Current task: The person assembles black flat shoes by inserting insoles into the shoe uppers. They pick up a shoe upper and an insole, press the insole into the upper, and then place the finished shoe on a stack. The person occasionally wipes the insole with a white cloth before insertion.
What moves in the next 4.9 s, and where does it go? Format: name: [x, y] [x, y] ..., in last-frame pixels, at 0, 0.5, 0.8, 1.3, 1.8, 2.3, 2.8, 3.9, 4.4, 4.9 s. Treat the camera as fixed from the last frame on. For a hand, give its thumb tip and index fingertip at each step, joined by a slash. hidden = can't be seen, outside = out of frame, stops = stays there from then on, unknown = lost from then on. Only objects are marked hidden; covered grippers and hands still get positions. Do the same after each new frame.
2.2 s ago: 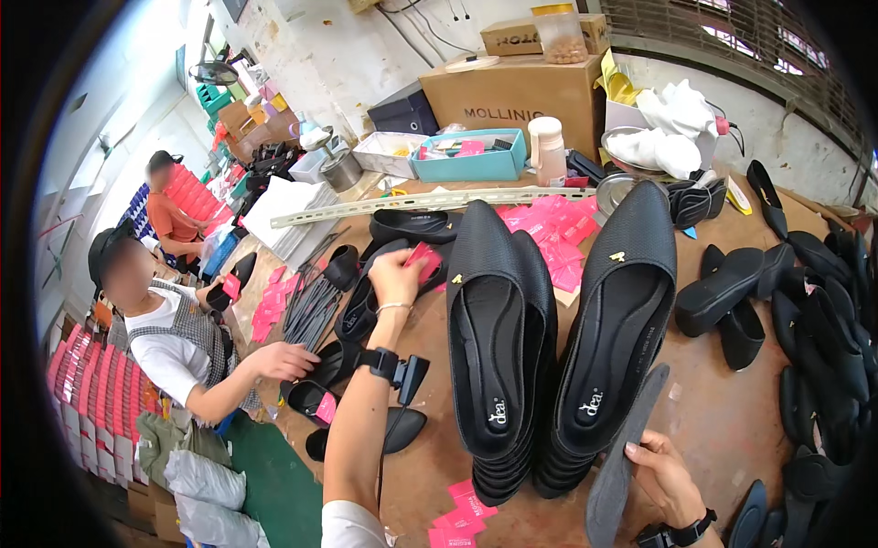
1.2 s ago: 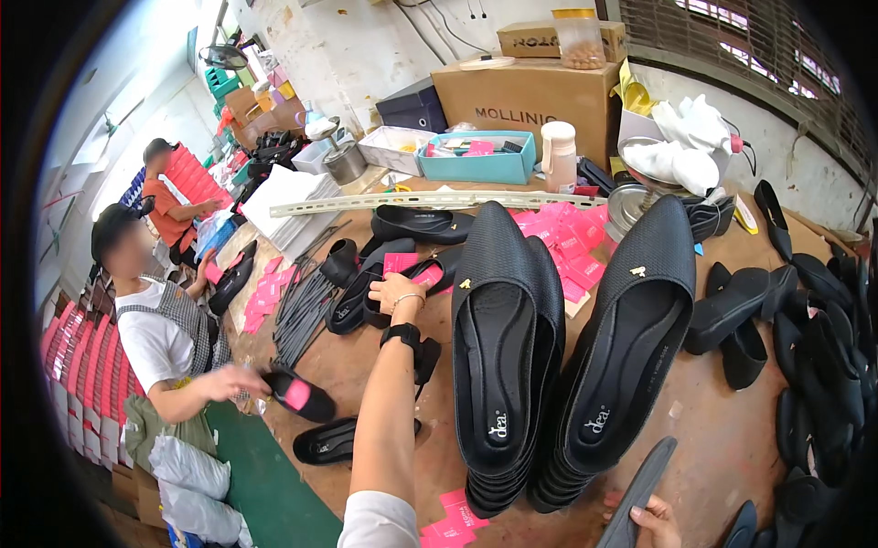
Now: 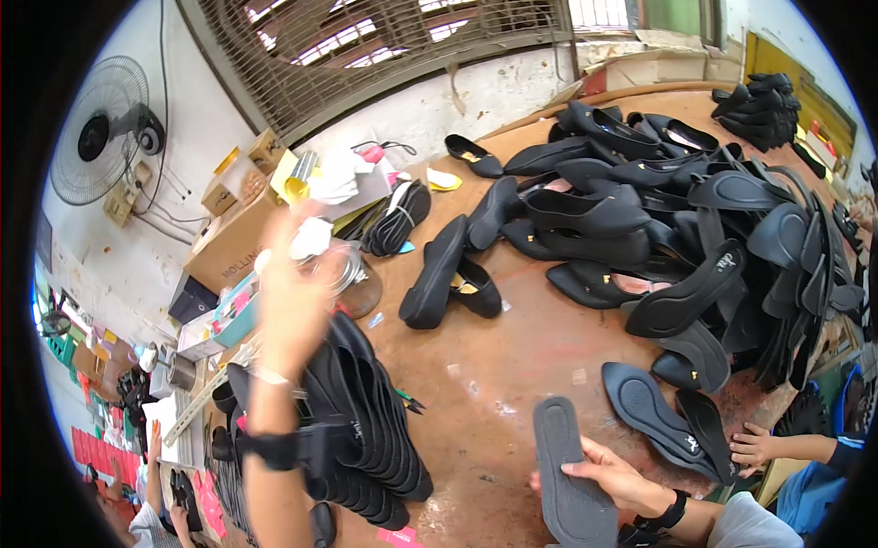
black pointed flat shoe: [435, 271] [417, 269] [465, 383] [560, 517] [567, 514] [564, 517] [560, 503] [563, 491] [560, 485] [483, 528]
black insole: [569, 477] [645, 451] [686, 446] [641, 505] [583, 520] [579, 519] [572, 518] [575, 514] [575, 513] [488, 538]
left hand: [334, 255]/[318, 207] [402, 306]/[384, 287] [413, 439]/[437, 427] outside outside outside/[520, 544] outside outside/[602, 545] [612, 546]/[601, 528] outside/[495, 547]
right hand: [562, 468]/[546, 446] [633, 437]/[620, 419] [689, 415]/[639, 420] [613, 540]/[589, 532] outside outside [585, 493]/[566, 484] [581, 505]/[572, 471] [557, 475]/[566, 479] [696, 464]/[718, 428]

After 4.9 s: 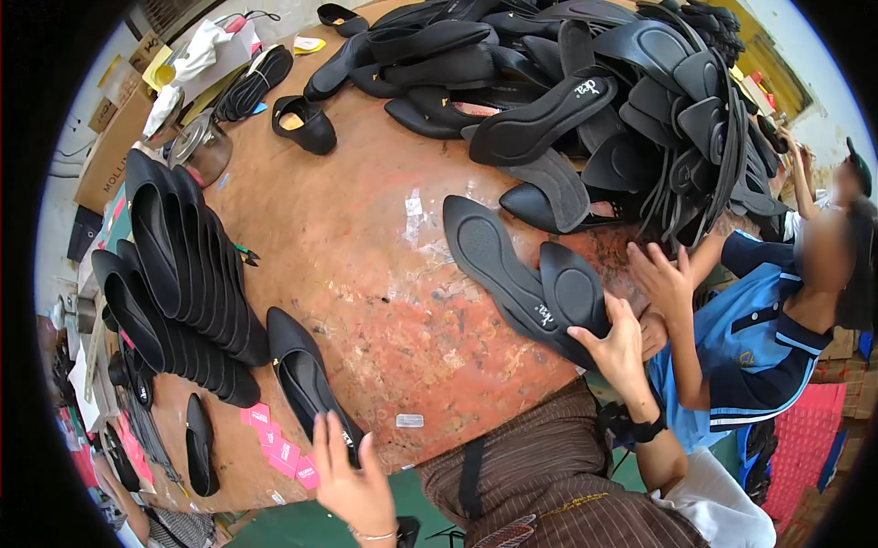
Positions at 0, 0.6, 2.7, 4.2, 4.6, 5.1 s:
black pointed flat shoe: hidden hidden [475, 323] [421, 395] [423, 399] [457, 354]
black insole: [573, 299] [492, 288] hidden [444, 395] [447, 396] [466, 365]
black insole: hidden hidden [508, 211] [538, 205] stops
black insole: [505, 274] [412, 200] [328, 267] stops
left hand: [369, 439]/[337, 414] [428, 294]/[431, 295] [438, 400]/[430, 395] [440, 464]/[353, 441] [402, 447]/[380, 438] [518, 438]/[495, 410]
right hand: [577, 330]/[602, 291] [510, 319]/[505, 301] [524, 245]/[526, 203] [422, 444]/[401, 435] [442, 439]/[417, 430] [448, 337]/[459, 322]

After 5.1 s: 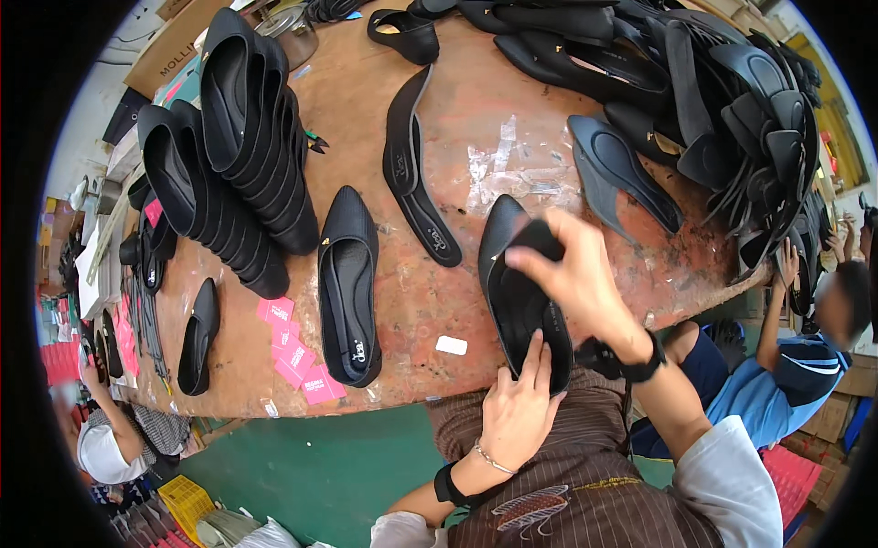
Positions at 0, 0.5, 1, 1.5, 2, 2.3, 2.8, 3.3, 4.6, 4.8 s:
black pointed flat shoe: [516, 290] [512, 292] [513, 288] [507, 288] [511, 285] [516, 282] [509, 284] [360, 268] [333, 271] [333, 271]
black insole: [532, 299] [520, 319] [520, 317] [512, 314] [516, 314] [521, 303] [515, 317] [360, 305] [336, 290] [336, 290]
black insole: [627, 170] [627, 170] [627, 170] [627, 170] [627, 170] [627, 170] [627, 170] [622, 162] [694, 255] [694, 296]
left hand: [554, 393]/[540, 358] [548, 401]/[539, 365] [553, 400]/[540, 366] [553, 405]/[537, 392] [558, 404]/[544, 385] [555, 402]/[541, 387] [555, 396]/[545, 370] [396, 421]/[377, 415] [484, 128]/[485, 62] [633, 129]/[629, 85]
right hand: [523, 264]/[538, 251] [522, 303]/[502, 272] [518, 313]/[505, 272] [519, 325]/[510, 282] [518, 321]/[505, 288] [530, 334]/[510, 299] [501, 287]/[506, 278] [644, 206]/[646, 188] [732, 301]/[717, 251] [719, 315]/[704, 289]

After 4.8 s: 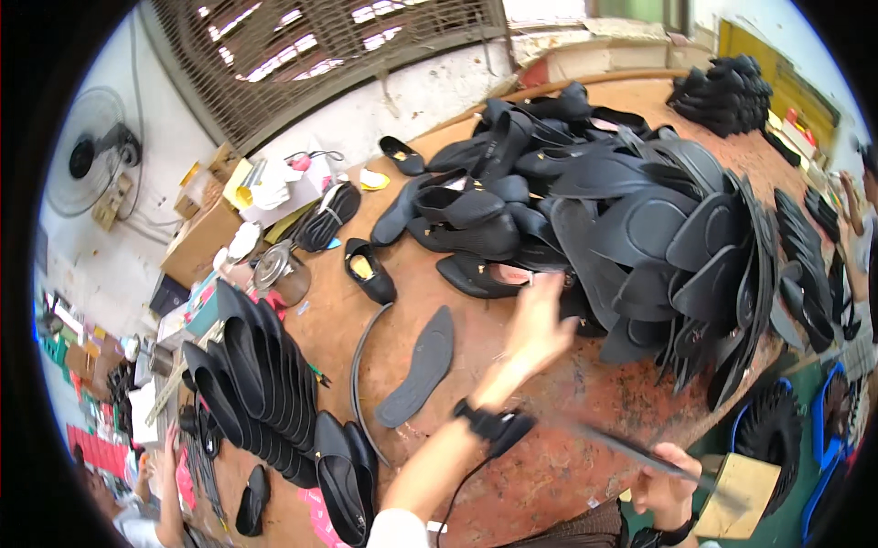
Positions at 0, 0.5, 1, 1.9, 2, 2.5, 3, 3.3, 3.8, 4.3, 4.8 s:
black pointed flat shoe: [497, 277] [434, 468] [457, 498] [460, 497] [460, 496] [488, 474] [484, 474] [487, 472] [485, 465] [421, 535] [343, 466]
black insole: [645, 459] [616, 463] [510, 491] [483, 497] [477, 500] [482, 506] [487, 490] [488, 486] [494, 488] [416, 539] [346, 484]
black insole: [418, 367] [418, 367] [418, 367] [418, 367] [418, 367] [418, 367] [418, 367] [418, 367] [418, 367] [418, 367] [384, 423]
left hand: [560, 321]/[547, 278] [459, 530]/[431, 531] [441, 547]/[394, 521] [430, 541]/[417, 531] [434, 539]/[416, 530] outside/[515, 529] [529, 547]/[517, 533] [530, 546]/[517, 532] [531, 540]/[521, 520] outside [367, 531]/[355, 531]
right hand: [671, 470]/[657, 448] [625, 458]/[602, 421] [477, 533]/[458, 519] outside/[433, 540] [467, 532]/[449, 526] [502, 515]/[494, 505] [492, 492]/[482, 468] [496, 510]/[480, 478] [479, 461]/[484, 452] [487, 457]/[465, 445] [421, 425]/[415, 411]

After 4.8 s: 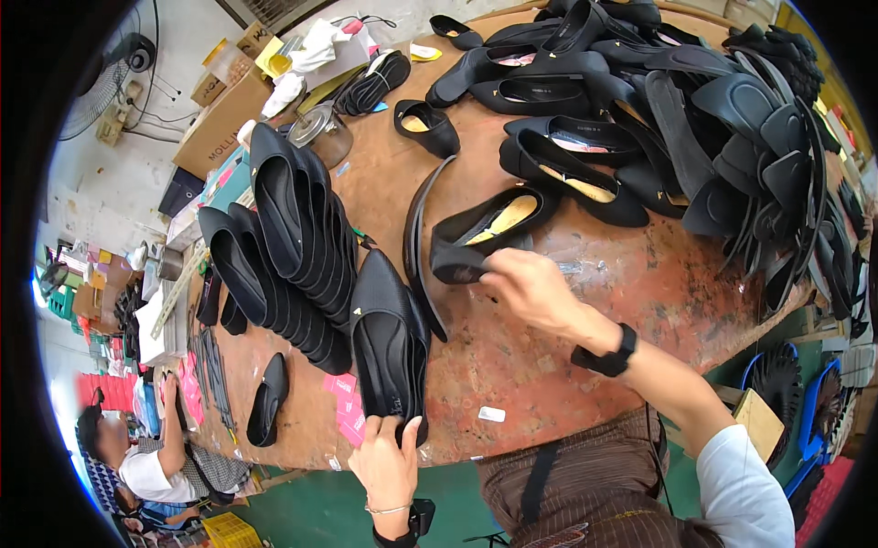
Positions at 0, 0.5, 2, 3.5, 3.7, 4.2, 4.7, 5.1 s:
black pointed flat shoe: [497, 223] [502, 240] [527, 388] [555, 345] [558, 345] [562, 343] [423, 294] [377, 331]
black insole: [469, 263] [680, 353] [551, 393] [559, 366] [563, 377] [565, 369] [422, 335] [379, 352]
left hand: [412, 420]/[396, 422] [490, 294]/[480, 283] [489, 432]/[473, 416] [583, 446]/[572, 424] [584, 440]/[573, 415] [584, 443]/[576, 415] [454, 434]/[438, 431] [418, 413]/[396, 416]
right hand: [494, 281]/[488, 266] [703, 272]/[659, 270] [513, 439]/[490, 426] [561, 372]/[559, 335] [563, 342]/[562, 328] [560, 343]/[561, 320] [560, 246]/[549, 222] [455, 278]/[450, 255]

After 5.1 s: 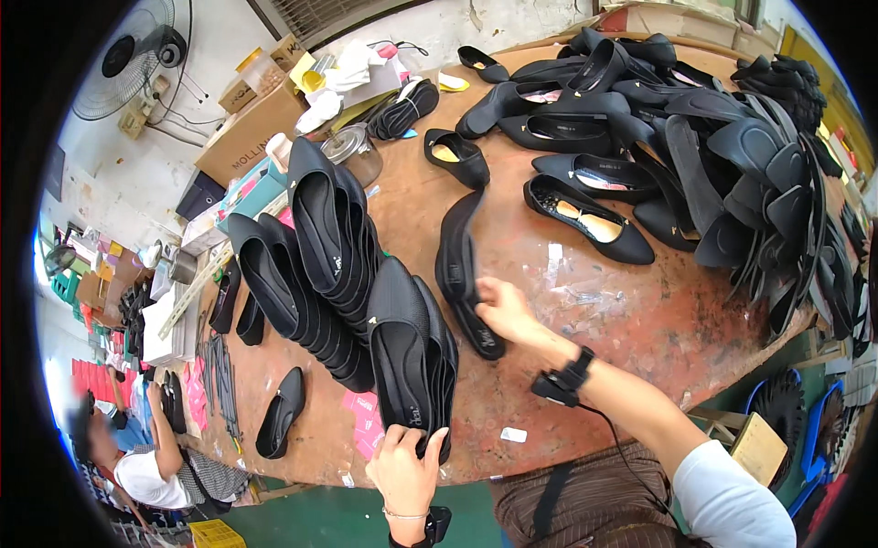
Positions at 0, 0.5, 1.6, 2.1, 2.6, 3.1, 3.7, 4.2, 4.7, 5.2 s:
black pointed flat shoe: [587, 219] [587, 219] [587, 219] [591, 230] [540, 425] [562, 408] [562, 405] [568, 376] [575, 371] [577, 371]
black insole: [460, 274] [557, 294] [650, 320] [735, 361] [648, 379] [576, 417] [576, 412] [586, 399] [579, 390] [579, 400]
black insole: hidden [559, 292] [451, 240] [501, 196] stops
left hand: [443, 434]/[420, 436] [586, 376]/[526, 323] [482, 299]/[455, 277] [545, 238]/[547, 230] [521, 458]/[503, 434] [546, 469]/[465, 440] [513, 450]/[503, 437] [598, 464]/[587, 438] stops
right hand: [479, 306]/[474, 284] [599, 396]/[587, 373] [650, 359]/[655, 312] [724, 373]/[706, 364] [615, 428]/[604, 379] [535, 460]/[518, 442] [536, 459]/[515, 449] [594, 391]/[592, 360] [586, 390]/[579, 363] [581, 380]/[578, 347]

